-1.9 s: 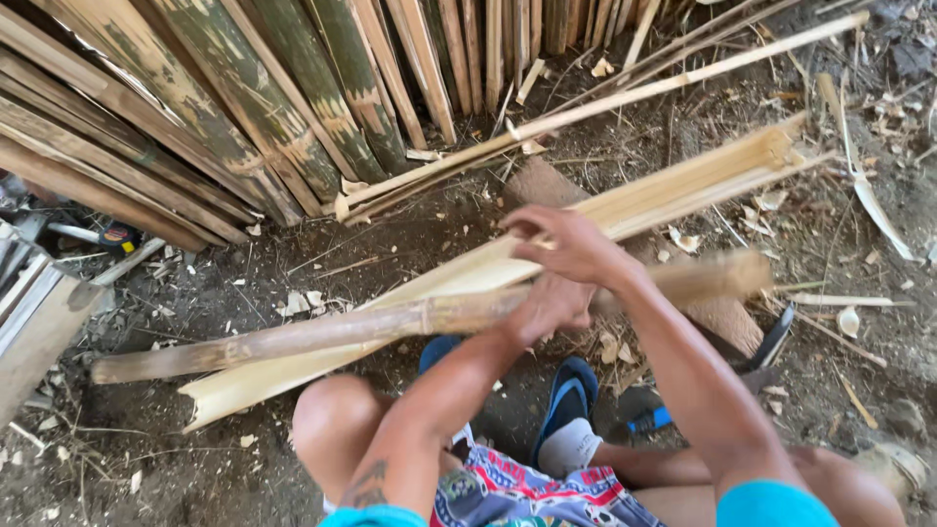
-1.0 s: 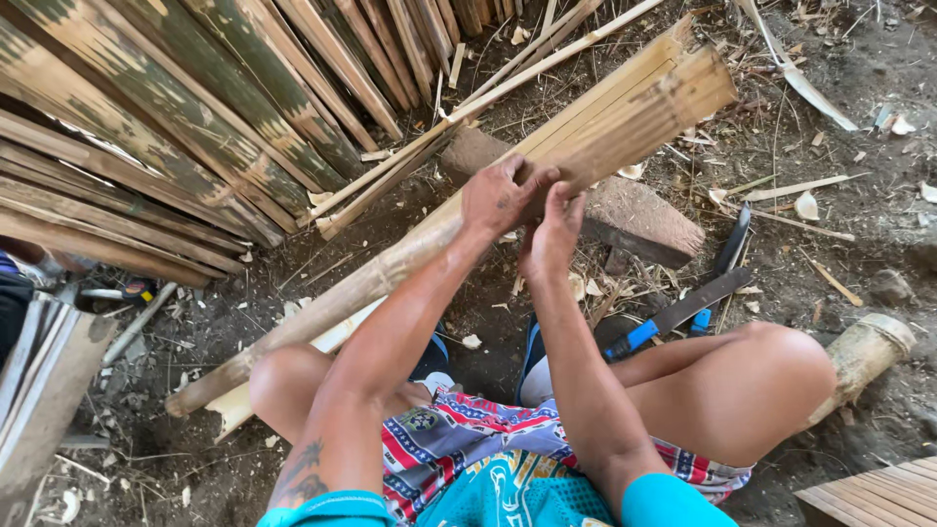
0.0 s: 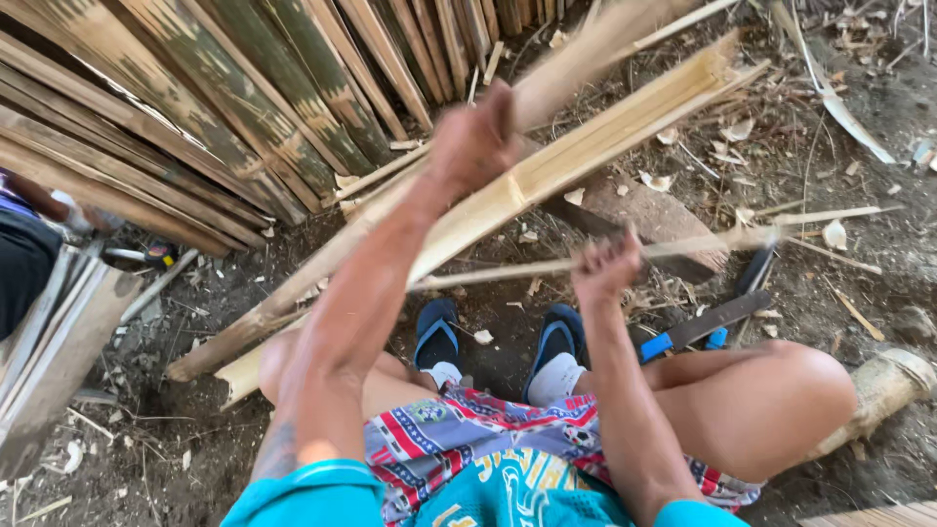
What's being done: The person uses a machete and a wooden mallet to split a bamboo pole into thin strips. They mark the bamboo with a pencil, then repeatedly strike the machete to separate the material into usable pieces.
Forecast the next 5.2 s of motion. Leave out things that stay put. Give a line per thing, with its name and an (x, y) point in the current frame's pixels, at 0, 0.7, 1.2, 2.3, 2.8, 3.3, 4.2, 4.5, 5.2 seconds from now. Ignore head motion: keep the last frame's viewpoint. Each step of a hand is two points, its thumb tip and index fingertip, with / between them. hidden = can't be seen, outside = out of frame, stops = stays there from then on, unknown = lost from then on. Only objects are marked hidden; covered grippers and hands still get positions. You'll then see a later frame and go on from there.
narrow split bamboo section: (417, 187) (470, 172) (452, 180) (459, 166) (359, 166) (236, 165) (493, 239) (464, 242) (374, 301)
thin bamboo strip: (512, 271) (524, 252) (482, 227) (496, 216) (502, 288) (450, 331) hidden hidden hidden
left hand: (512, 141)/(501, 118) (561, 131)/(546, 109) (574, 136)/(541, 118) (545, 114)/(511, 124) unknown
right hand: (637, 230)/(620, 256) (615, 182)/(588, 206) (624, 121)/(598, 120) (598, 147)/(573, 142) (629, 226)/(615, 249) (602, 266)/(594, 268) (587, 177)/(587, 167) (542, 245)/(555, 243) (556, 184)/(552, 181)

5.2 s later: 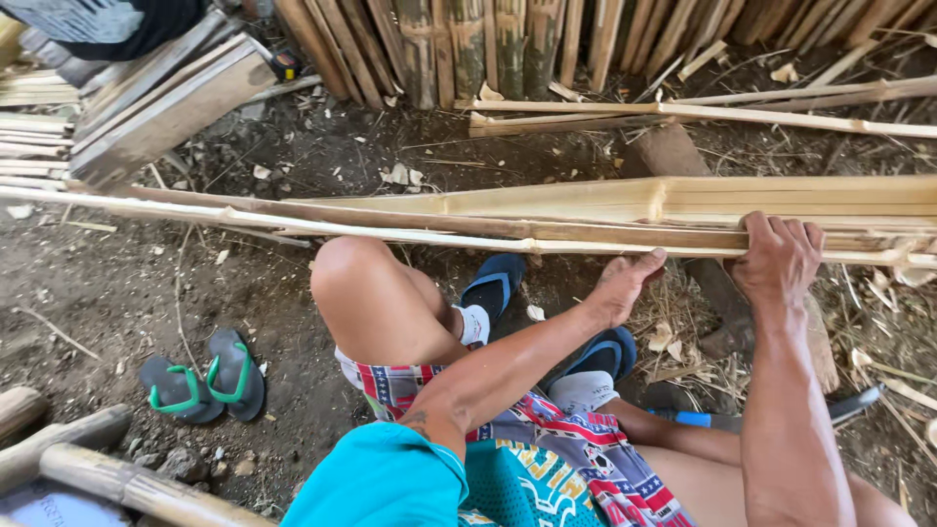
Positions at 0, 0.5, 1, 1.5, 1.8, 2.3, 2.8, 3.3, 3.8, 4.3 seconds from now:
narrow split bamboo section: (483, 234) (432, 192) (720, 149) (803, 185) (761, 157) (671, 134) stops
wide split bamboo half-pole: (615, 199) (615, 199) (615, 199) (615, 199) (615, 199) (674, 217) (676, 243) (629, 264) (641, 271) (652, 283)
left hand: (660, 254)/(665, 258) (666, 222)/(664, 193) (641, 227)/(628, 183) (578, 252)/(592, 221) (579, 209)/(589, 193) (646, 263)/(656, 236) (639, 212)/(599, 232) (694, 251)/(681, 222) (729, 275)/(713, 241) (735, 278)/(705, 228)
right hand: (749, 241)/(751, 237) (723, 211)/(726, 212) (647, 201)/(643, 206) (664, 196)/(658, 203) (661, 176)/(646, 178) (706, 234)/(693, 231) (873, 320)/(831, 283) (791, 294)/(742, 274) (788, 278)/(776, 292) (779, 307)/(773, 313)

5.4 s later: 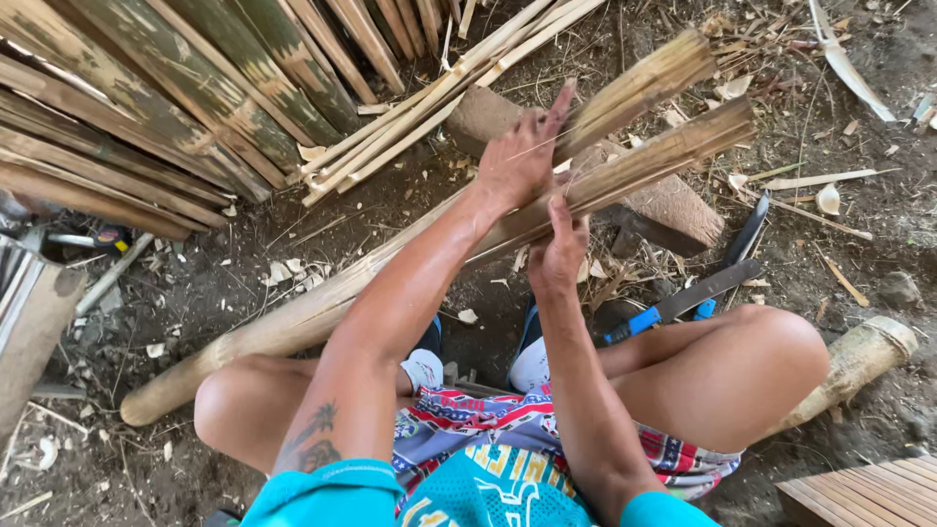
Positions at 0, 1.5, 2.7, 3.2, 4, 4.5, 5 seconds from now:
wide split bamboo half-pole: (447, 234) (351, 170) (285, 145) (388, 177) (409, 213) (407, 223) (124, 80)
pale bamboo slat: (505, 234) (415, 235) (375, 284) (417, 281) stops
thin bamboo strip: hidden hidden hidden hidden (502, 187) (524, 192) (405, 295)
left hand: (551, 163)/(561, 89) (459, 114)/(433, 21) (377, 105)/(341, 2) (550, 146)/(505, 19) (553, 146)/(516, 96) (529, 172)/(517, 126) outside
right hand: (557, 203)/(565, 188) (529, 185)/(534, 174) (546, 167)/(530, 162) (583, 158)/(597, 151) (568, 132)/(586, 133) (569, 149)/(593, 142) (560, 145)/(563, 134)

